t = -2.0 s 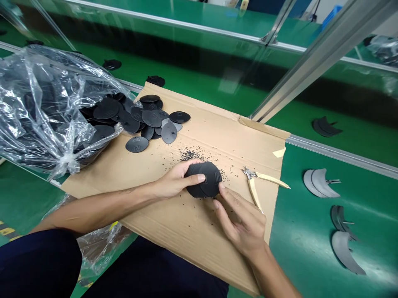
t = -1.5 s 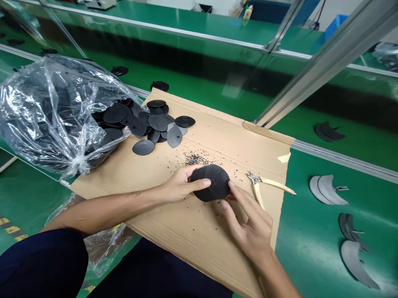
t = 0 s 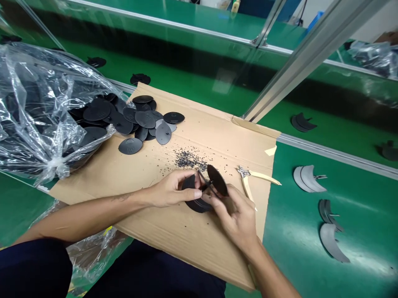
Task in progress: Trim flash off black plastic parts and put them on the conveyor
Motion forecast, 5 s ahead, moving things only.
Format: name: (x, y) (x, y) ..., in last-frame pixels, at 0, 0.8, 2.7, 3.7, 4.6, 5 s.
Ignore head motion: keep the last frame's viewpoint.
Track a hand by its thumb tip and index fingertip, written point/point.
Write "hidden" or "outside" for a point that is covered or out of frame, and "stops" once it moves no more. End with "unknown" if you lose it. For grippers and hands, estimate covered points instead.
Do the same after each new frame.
black curved part with oval disc attached: (205, 189) (207, 194) outside outside stops
curved black plastic part with stem: (308, 180) (308, 180) (308, 180) (297, 178) (224, 187) (216, 189)
left hand: (204, 195)/(199, 192) (201, 198)/(197, 197) (188, 185)/(185, 187) (195, 192)/(193, 200) (216, 186)/(216, 186) (211, 182)/(206, 190)
right hand: (212, 194)/(211, 192) (221, 189)/(215, 203) outside (304, 178)/(311, 181) (233, 198)/(240, 189) (222, 194)/(222, 189)

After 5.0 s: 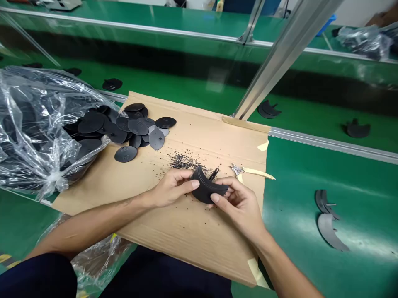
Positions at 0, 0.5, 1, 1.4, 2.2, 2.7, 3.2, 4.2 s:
curved black plastic part with stem: (207, 188) (226, 179) (282, 177) (327, 175) stops
curved black plastic part with stem: (269, 110) (269, 110) (269, 110) (255, 110) (219, 108) (229, 172) (218, 184) (214, 192)
black oval plastic disc: (165, 122) (165, 122) (165, 122) (165, 122) (165, 122) (170, 120) (215, 175) (209, 181)
left hand: (201, 181)/(199, 190) (201, 182)/(198, 186) (201, 152)/(203, 155) (251, 99)/(246, 100) (224, 107)/(222, 98) (177, 121)/(177, 116) (215, 174)/(219, 164) (215, 182)/(216, 168)
right hand: (211, 192)/(214, 187) (227, 180)/(227, 177) unknown

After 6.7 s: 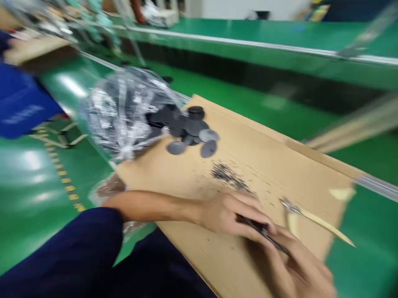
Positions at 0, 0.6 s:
curved black plastic part with stem: (274, 241) (275, 256)
black oval plastic disc: (252, 223) (263, 243)
left hand: (277, 251)/(278, 239) (277, 253)/(281, 247)
right hand: (259, 233)/(256, 227) (271, 245)/(266, 252)

